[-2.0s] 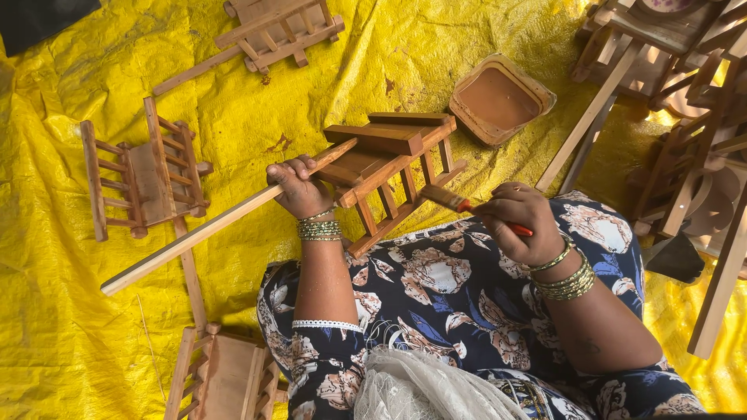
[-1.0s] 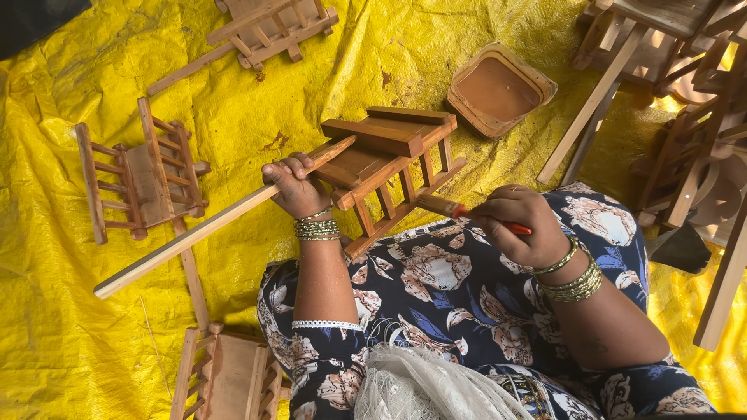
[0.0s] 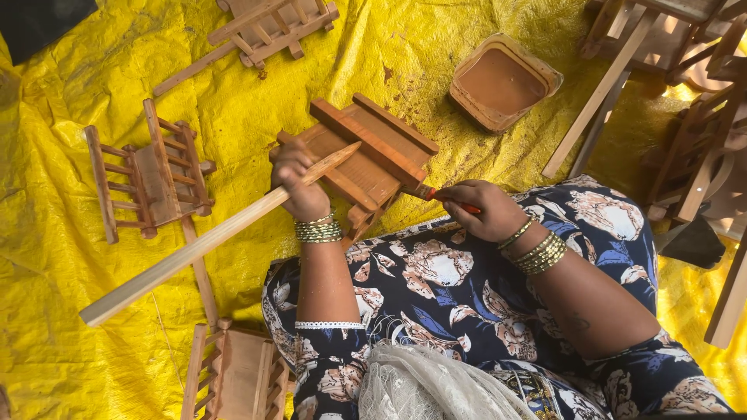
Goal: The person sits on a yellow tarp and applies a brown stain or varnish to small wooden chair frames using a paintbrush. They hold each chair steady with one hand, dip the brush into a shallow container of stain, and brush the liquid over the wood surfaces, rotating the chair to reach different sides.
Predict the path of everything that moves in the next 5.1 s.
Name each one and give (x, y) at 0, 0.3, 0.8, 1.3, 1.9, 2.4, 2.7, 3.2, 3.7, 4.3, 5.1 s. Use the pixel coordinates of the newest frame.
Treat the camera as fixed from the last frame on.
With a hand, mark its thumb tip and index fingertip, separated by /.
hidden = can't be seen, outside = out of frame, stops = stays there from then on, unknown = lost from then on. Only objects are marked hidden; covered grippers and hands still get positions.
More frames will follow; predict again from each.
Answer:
stained wooden cart frame with long pole: (360, 159) (359, 160) (347, 137) (343, 145) (343, 142) (345, 142) (344, 141) (344, 140) (349, 131) (347, 121) (343, 140)
red-handled paintbrush: (437, 195) (432, 194) (412, 192) (411, 189) (426, 200) (412, 177) (412, 170) (433, 157) (425, 164) (438, 150) (441, 159)
left hand: (280, 174)/(300, 172) (293, 162)/(279, 145) (254, 179)/(257, 149) (255, 181)/(257, 155) (253, 179)/(259, 156) (255, 179)/(262, 154) (255, 179)/(263, 154) (256, 180)/(264, 154) (345, 164)/(292, 136) (374, 161)/(308, 131) (335, 149)/(292, 118)
right hand: (448, 207)/(437, 196) (442, 206)/(432, 193) (420, 205)/(415, 193) (418, 204)/(414, 193) (435, 213)/(426, 203) (416, 192)/(411, 176) (415, 185)/(411, 171) (436, 169)/(431, 157) (429, 172)/(424, 165) (442, 159)/(438, 150) (445, 176)/(439, 165)

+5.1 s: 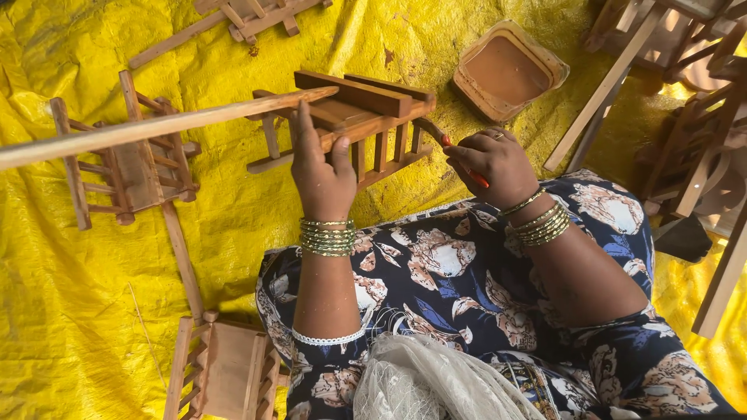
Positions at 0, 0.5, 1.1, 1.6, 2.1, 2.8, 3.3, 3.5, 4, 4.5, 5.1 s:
stained wooden cart frame with long pole: (350, 124) (345, 124) (343, 122) (344, 121) (337, 124) (335, 126) (332, 125) (332, 124) (340, 122) (350, 126) (323, 128)
red-handled paintbrush: (449, 147) (441, 173) (451, 158) (452, 179) (452, 158) (440, 169) (449, 164) (437, 161) (430, 167) (442, 162) (438, 168)
left hand: (341, 133)/(297, 97) (340, 127)/(298, 89) (332, 131)/(293, 93) (324, 133)/(287, 98) (315, 132)/(280, 103) (306, 136)/(273, 107) (298, 139)/(266, 112) (299, 140)/(269, 112) (324, 133)/(292, 105) (357, 132)/(324, 102) (303, 134)/(269, 110)
right hand: (453, 165)/(447, 154) (443, 189)/(439, 178) (452, 174)/(447, 160) (449, 192)/(445, 179) (450, 175)/(452, 160) (440, 177)/(439, 173) (445, 171)/(443, 162) (437, 171)/(437, 162) (433, 185)/(430, 171) (442, 180)/(440, 166) (436, 183)/(435, 168)

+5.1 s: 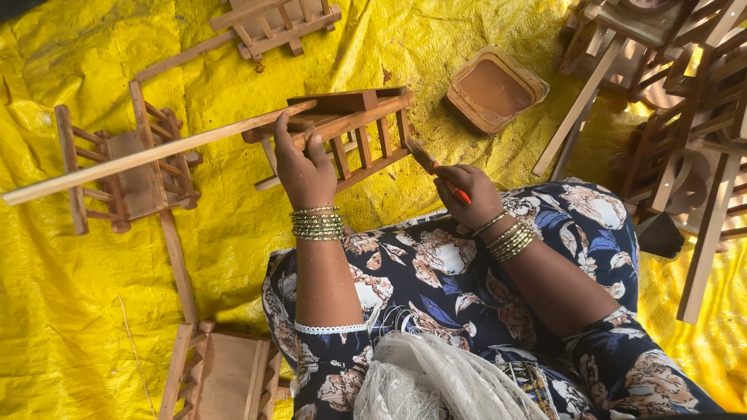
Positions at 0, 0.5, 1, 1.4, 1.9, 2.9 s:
stained wooden cart frame with long pole: (334, 131) (342, 132) (347, 128) (349, 127) (345, 129) (343, 130)
red-handled paintbrush: (439, 170) (456, 171) (448, 163) stops
right hand: (437, 184)/(436, 171) (451, 174)/(449, 167) (450, 158)/(444, 163) (453, 157)/(449, 162) (457, 156)/(453, 162) (452, 157)/(445, 158)

